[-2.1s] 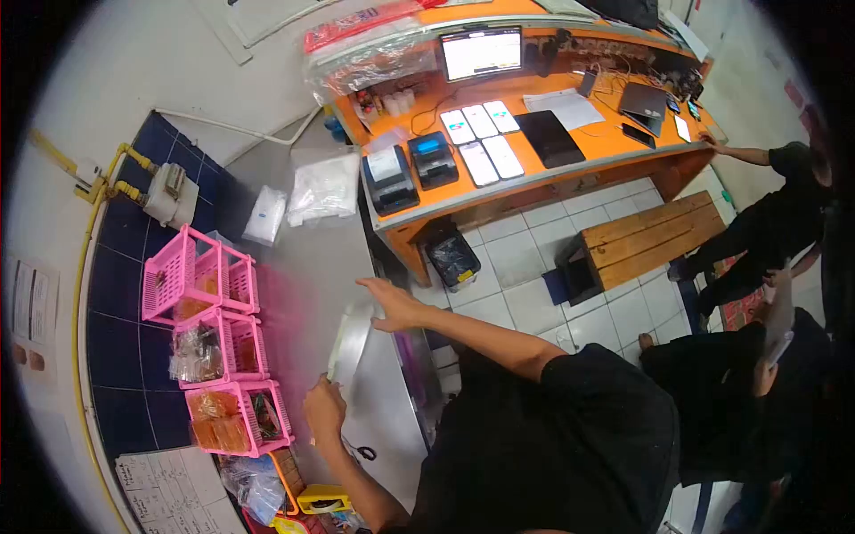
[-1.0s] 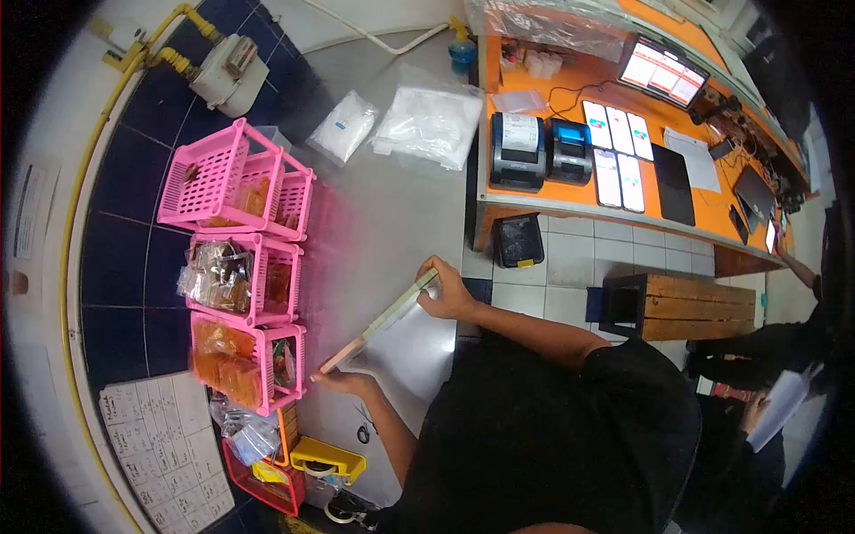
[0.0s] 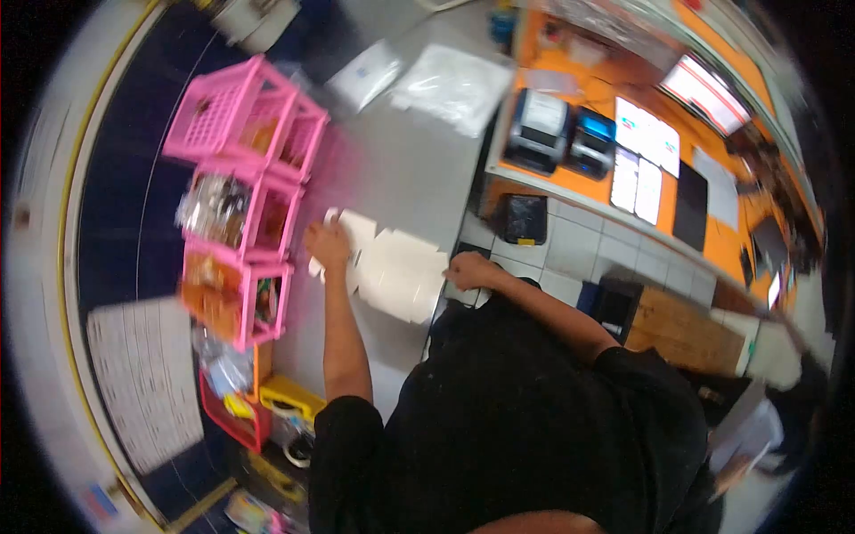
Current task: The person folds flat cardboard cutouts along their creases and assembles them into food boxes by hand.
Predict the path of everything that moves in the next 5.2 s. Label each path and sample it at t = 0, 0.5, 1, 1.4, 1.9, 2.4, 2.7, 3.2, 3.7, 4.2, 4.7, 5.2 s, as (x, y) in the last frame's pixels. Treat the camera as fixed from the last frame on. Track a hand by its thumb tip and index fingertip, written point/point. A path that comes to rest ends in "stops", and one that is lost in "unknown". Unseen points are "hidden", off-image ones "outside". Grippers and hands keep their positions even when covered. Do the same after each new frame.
stack of flat cardboard cutouts: (382, 267) (378, 267) (377, 268) (375, 266) (379, 266) (378, 264) (377, 263) (315, 245) stops
printed cardboard food box cutout: hidden hidden hidden hidden hidden hidden (370, 265) (351, 258) (358, 273) (373, 288) (373, 284) (353, 252)
left hand: (333, 219)/(318, 224) (388, 303)/(380, 304) (382, 304)/(378, 298) (374, 305)/(368, 306) (392, 293)/(381, 303) (391, 300)/(382, 301) (378, 284)/(371, 276) (349, 298)/(340, 291) (349, 306)/(334, 295) (359, 304)/(354, 287) (352, 316)/(347, 295) (351, 280)/(348, 271)
right hand: (446, 277)/(460, 285) (417, 252)/(419, 237) (415, 249)/(420, 236) (415, 250)/(419, 238) (415, 250)/(421, 236) (412, 250)/(418, 236) (410, 246)/(419, 232) (374, 245)/(371, 234) (382, 257)/(371, 244) (398, 249)/(376, 243) (405, 266)/(384, 262) (382, 250)/(378, 244)

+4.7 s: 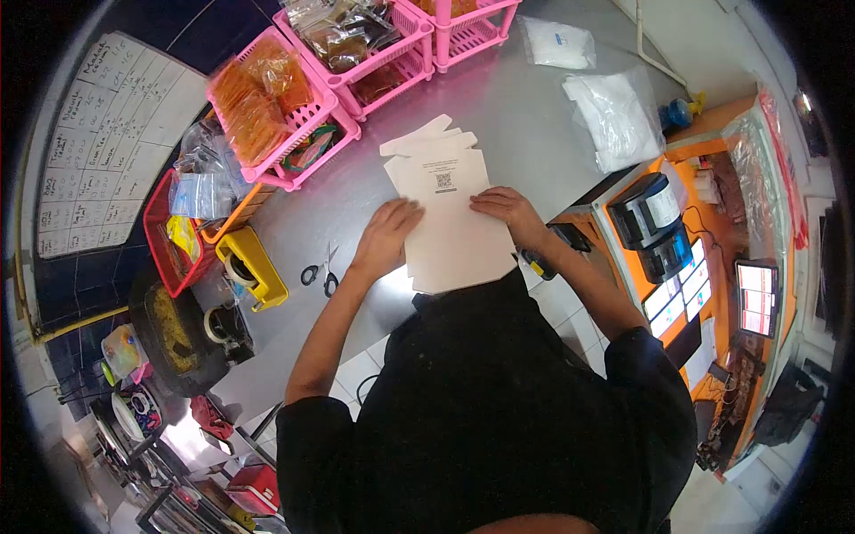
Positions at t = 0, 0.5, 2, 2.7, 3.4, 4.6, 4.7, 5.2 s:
printed cardboard food box cutout: (450, 218) (443, 171) (450, 221) (449, 214) (451, 221) (449, 202) (448, 196) (403, 215)
left hand: (405, 232)/(419, 208) (419, 194)/(419, 183) (423, 272)/(435, 235) (429, 229)/(428, 223) (444, 270)/(442, 261) (410, 143)/(404, 132) (405, 134)/(396, 129) (433, 147)/(428, 140)
right hand: (488, 225)/(474, 206) (472, 193)/(471, 184) (506, 241)/(483, 217) (483, 220)/(477, 206) (474, 262)/(476, 247) (456, 132)/(454, 126) (459, 124)/(461, 118) (470, 185)/(473, 182)

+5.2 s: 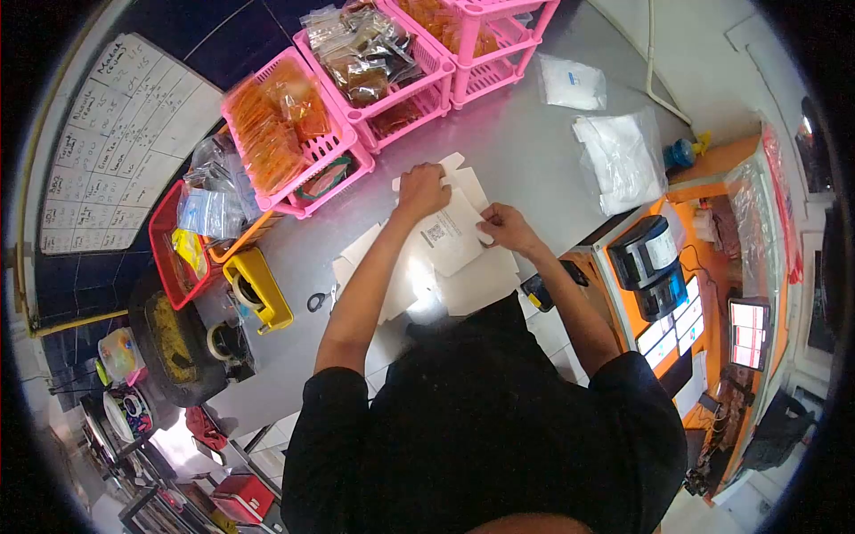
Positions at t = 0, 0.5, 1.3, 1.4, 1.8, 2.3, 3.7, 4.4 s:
printed cardboard food box cutout: (412, 251) (406, 247) (401, 243) (400, 242) (412, 245) (425, 260) (431, 245) (426, 246)
left hand: (445, 186)/(440, 178) (449, 199)/(451, 188) (415, 208)/(402, 186) (415, 208)/(402, 187) (420, 208)/(413, 191) (430, 226)/(435, 208) (440, 207)/(446, 188) (448, 280)/(453, 264)
right hand: (478, 225)/(482, 222) (486, 256)/(479, 238) (473, 248)/(478, 241) (472, 249)/(478, 242) (479, 258)/(477, 253) (485, 277)/(487, 265) (480, 291)/(476, 270) (475, 271)/(477, 267)

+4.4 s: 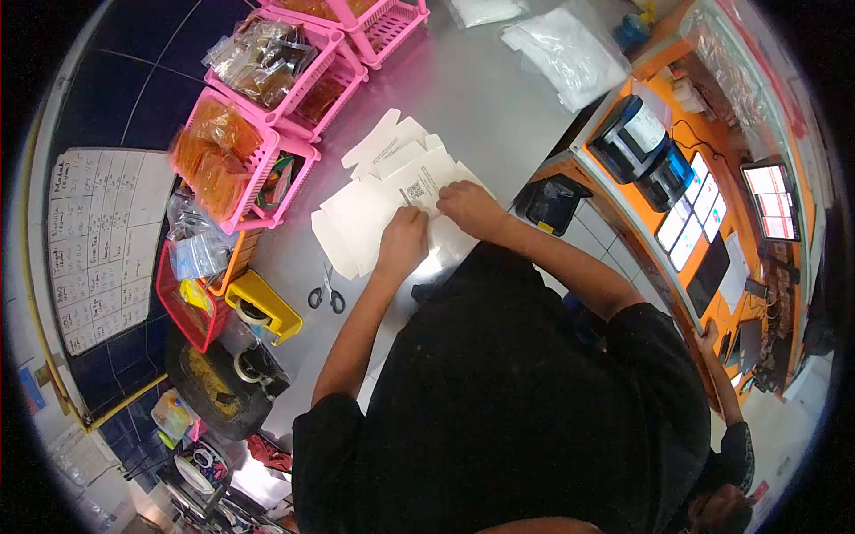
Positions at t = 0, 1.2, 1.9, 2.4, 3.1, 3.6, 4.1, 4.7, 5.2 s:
printed cardboard food box cutout: (390, 207) (397, 187) (402, 190) (403, 188) (406, 187) (403, 184) (409, 186) (414, 194) (411, 196)
left hand: (425, 232)/(424, 215) (386, 258)/(383, 238) (389, 261)/(383, 253) (382, 250)/(378, 249) (346, 223)/(343, 217) (352, 224)/(340, 207) (365, 202)/(359, 188) (373, 214)/(373, 202) (372, 208)/(369, 199)
right hand: (448, 214)/(449, 209) (418, 210)/(416, 205) (416, 241)/(408, 231) (412, 232)/(410, 228) (416, 230)/(408, 226) (418, 232)/(411, 227) (419, 235)/(412, 228) (397, 169)/(383, 170) (404, 186)/(399, 182)

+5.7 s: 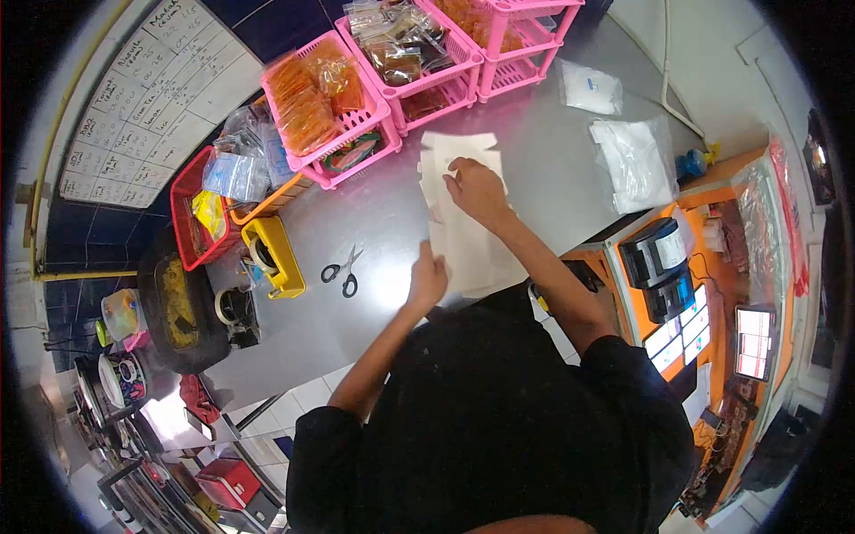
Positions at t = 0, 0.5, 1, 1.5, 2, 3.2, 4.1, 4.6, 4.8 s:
printed cardboard food box cutout: (465, 227) (464, 233) (467, 235) (473, 235) (471, 233) (466, 187) (492, 188) (509, 215) (514, 232)
left hand: (442, 256)/(435, 247) (445, 267)/(436, 263) (444, 193)/(436, 175) (443, 182)/(445, 171) (425, 192)/(429, 198) (453, 194)/(456, 184) (456, 245)/(454, 235) (441, 233)/(446, 232) (459, 228)/(462, 225)
right hand: (446, 181)/(454, 171) (419, 196)/(441, 190) (448, 202)/(446, 193) (458, 143)/(460, 138) (458, 182)/(452, 172) (463, 195)/(459, 184) (462, 224)/(469, 205) (487, 229)/(482, 220) (488, 234)/(488, 216)

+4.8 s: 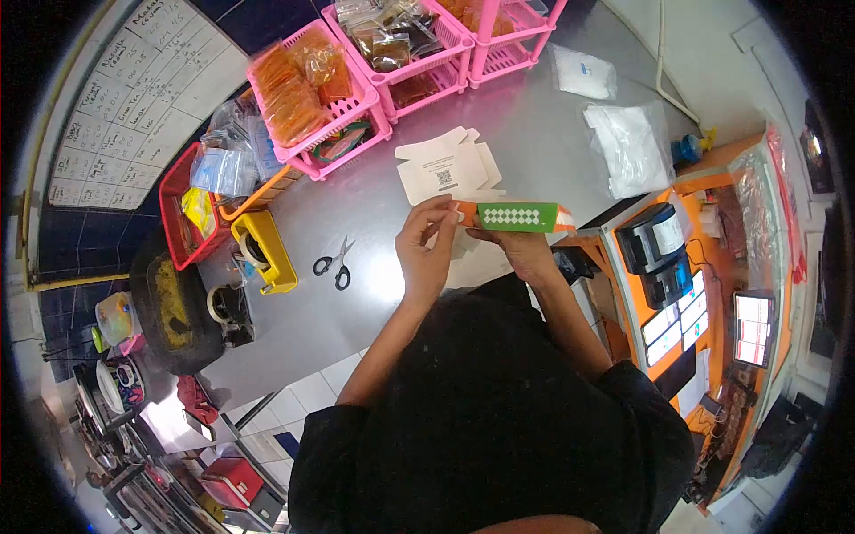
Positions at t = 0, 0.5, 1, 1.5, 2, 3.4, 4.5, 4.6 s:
printed cardboard food box cutout: (510, 218) (512, 217) (483, 196) (488, 217) (513, 213) (515, 216) (433, 180) (421, 192)
left hand: (453, 215)/(456, 212) (460, 212)/(462, 210) (432, 204)/(426, 190) (440, 211)/(433, 203) (449, 216)/(451, 213) (463, 220)/(459, 217) (459, 223)/(455, 223) (463, 225)/(465, 223)
right hand: (483, 220)/(483, 203) (476, 216)/(479, 197) (443, 244)/(452, 213) (474, 243)/(473, 211) (461, 225)/(461, 213) (490, 231)/(485, 202) (485, 221)/(481, 222) (480, 226)/(480, 224)

